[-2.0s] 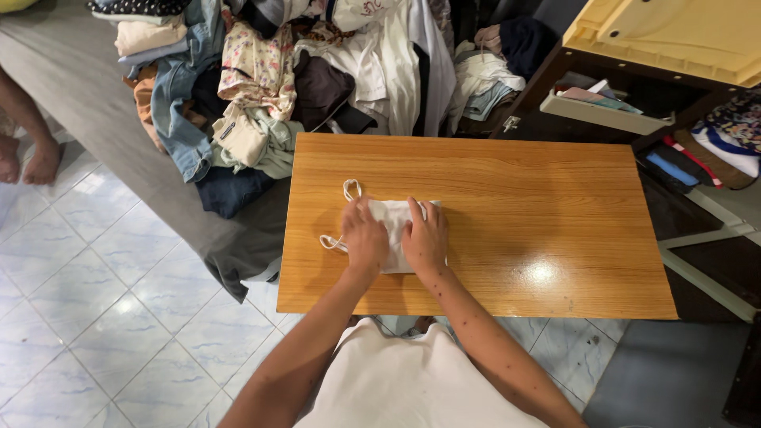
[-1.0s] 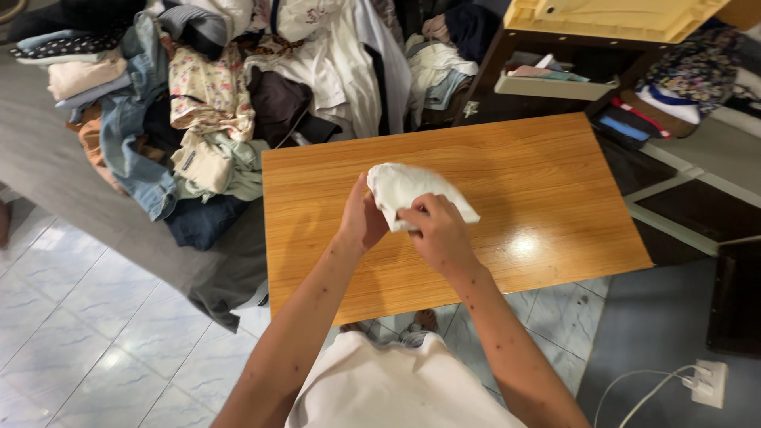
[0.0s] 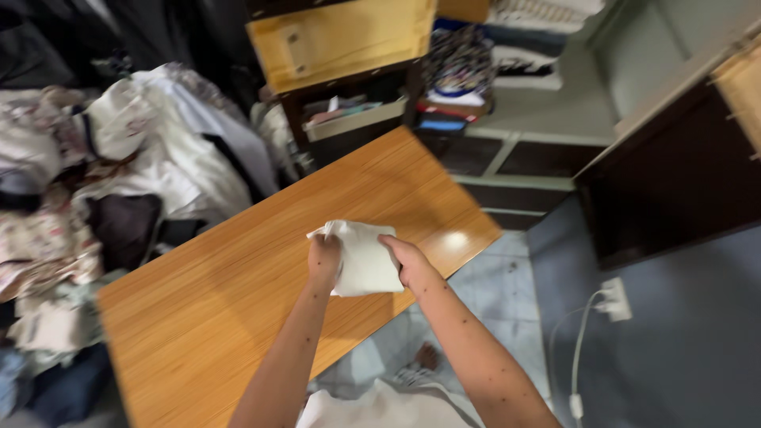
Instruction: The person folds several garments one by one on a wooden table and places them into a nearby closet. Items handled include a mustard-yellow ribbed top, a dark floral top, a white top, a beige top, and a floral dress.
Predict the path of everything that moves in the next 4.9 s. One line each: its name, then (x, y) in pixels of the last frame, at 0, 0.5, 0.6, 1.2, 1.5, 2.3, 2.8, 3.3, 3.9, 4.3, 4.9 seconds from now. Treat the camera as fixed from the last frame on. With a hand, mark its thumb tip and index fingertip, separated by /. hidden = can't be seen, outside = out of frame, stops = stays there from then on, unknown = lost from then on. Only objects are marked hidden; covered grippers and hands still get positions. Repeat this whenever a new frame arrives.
white camisole top: (361, 258) (436, 170) (441, 163) (485, 21) (465, 53) (458, 52) (460, 46) stops
beige top: (53, 323) (53, 323) (53, 323) (53, 323) (53, 323) (53, 323) (53, 323) (53, 323) (53, 323) (53, 323) (43, 311)
left hand: (334, 235)/(337, 237) (408, 140)/(396, 145) (413, 128)/(403, 133) (453, 14)/outside (444, 37)/(441, 28) (451, 56)/(448, 42) (444, 63)/(437, 47) (257, 220)/(254, 211) (111, 318)/(106, 309) (107, 306)/(105, 300) (82, 312)/(62, 322)
right hand: (379, 236)/(372, 240) (462, 154)/(459, 152) (466, 149)/(462, 147) (506, 18)/(513, 5) (479, 49)/(485, 46) (459, 54)/(463, 41) (452, 53)/(451, 33) (264, 211)/(252, 204) (145, 281)/(138, 275) (137, 283)/(134, 277) (104, 289)/(105, 281)

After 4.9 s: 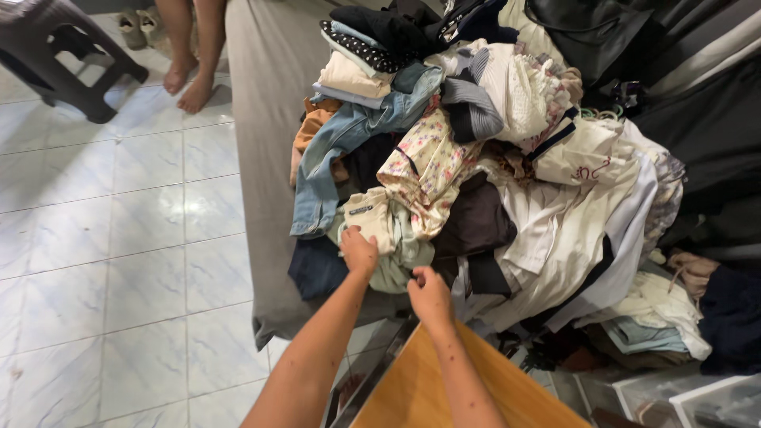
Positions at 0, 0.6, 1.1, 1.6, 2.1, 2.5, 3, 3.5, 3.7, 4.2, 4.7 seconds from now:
beige top: (369, 218) (386, 206) (539, 352) outside outside outside outside outside outside outside outside
left hand: (374, 239)/(361, 228) (403, 224)/(390, 228) (539, 286)/(530, 277) outside/(425, 419) (466, 422)/(495, 409) outside outside/(436, 421) outside/(408, 426) outside (437, 413)/(437, 390) (454, 421)/(461, 407)
right hand: (411, 280)/(416, 270) (401, 279)/(425, 250) (563, 369)/(582, 352) outside outside outside outside outside outside outside outside

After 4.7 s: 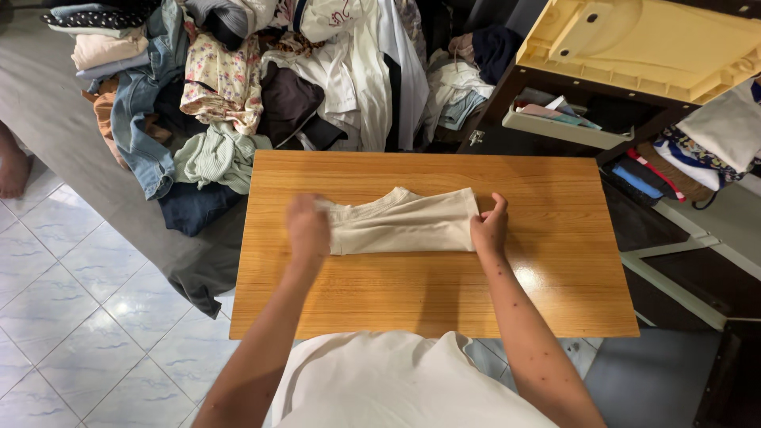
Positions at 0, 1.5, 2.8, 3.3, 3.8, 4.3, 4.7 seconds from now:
beige top: (398, 225) (402, 223) (403, 223) (371, 235) (382, 244) (384, 235) (406, 233)
left hand: (324, 215)/(321, 203) (419, 261)/(416, 207) (419, 279)/(422, 225) (348, 230)/(347, 227) (357, 217)/(360, 219) (383, 241)/(384, 216) (388, 244)/(363, 216)
right hand: (472, 214)/(495, 193) (434, 229)/(461, 203) (458, 227)/(490, 201) (393, 248)/(391, 218) (411, 228)/(418, 227) (382, 236)/(389, 211) (414, 246)/(447, 232)

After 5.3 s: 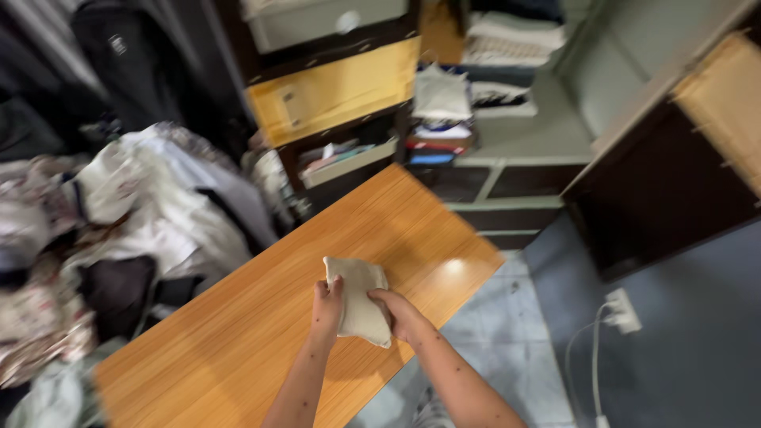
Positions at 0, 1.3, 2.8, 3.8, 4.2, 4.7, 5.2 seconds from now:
beige top: (359, 300) (499, 136) (479, 131) stops
left hand: (337, 278)/(335, 287) (473, 139)/(471, 121) (384, 178)/(382, 169) (151, 402)/(146, 390) (125, 391)/(124, 380) (99, 376)/(101, 371) (133, 332)/(110, 333)
right hand: (371, 293)/(368, 290) (506, 142)/(506, 132) (393, 183)/(385, 179) (164, 383)/(148, 379) (143, 378)/(132, 372) (110, 369)/(98, 363) (114, 369)/(109, 364)

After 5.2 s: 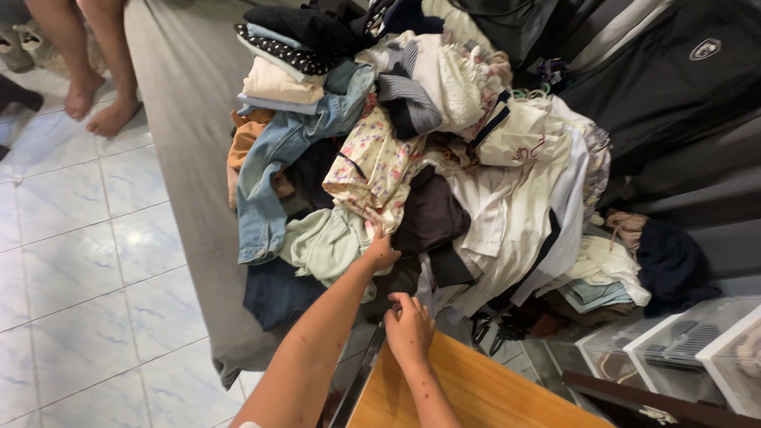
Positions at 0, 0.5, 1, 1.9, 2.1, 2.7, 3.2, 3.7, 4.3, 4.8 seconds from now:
cream floral dress: (373, 170) (396, 262) outside outside outside outside outside outside outside outside
left hand: (401, 252)/(390, 227) (442, 330)/(445, 341) (408, 358)/(433, 344) (416, 414)/(401, 412) outside/(385, 379) outside (389, 376)/(355, 339) outside/(497, 427) outside/(374, 397) (531, 362)/(520, 322)
right hand: (393, 309)/(393, 297) (467, 279)/(429, 271) outside outside outside outside outside outside outside outside

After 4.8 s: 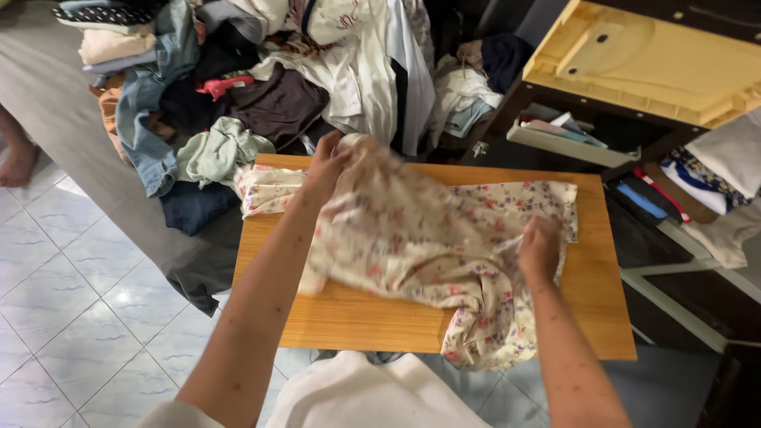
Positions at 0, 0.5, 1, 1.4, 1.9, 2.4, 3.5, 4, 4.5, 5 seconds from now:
cream floral dress: (416, 238) (416, 242) (416, 229) (412, 245) (411, 238) (426, 219) (396, 265) (396, 276) (392, 274) (389, 282)
left hand: (351, 152)/(342, 135) (348, 265)/(354, 253) (317, 233)/(319, 235) (310, 248)/(307, 252) (306, 237)/(311, 233) (316, 163)/(318, 173) (273, 227)/(280, 231) (288, 271)/(286, 265) (262, 214)/(252, 236) (259, 204)/(263, 207)
right hand: (527, 230)/(535, 210) (485, 265)/(488, 274) (474, 289)/(492, 273) (501, 282)/(525, 252) (481, 177)/(501, 138) (585, 182)/(588, 181) (565, 245)/(554, 241) (556, 281)/(559, 276) (501, 255)/(517, 235) (282, 200)/(306, 178)

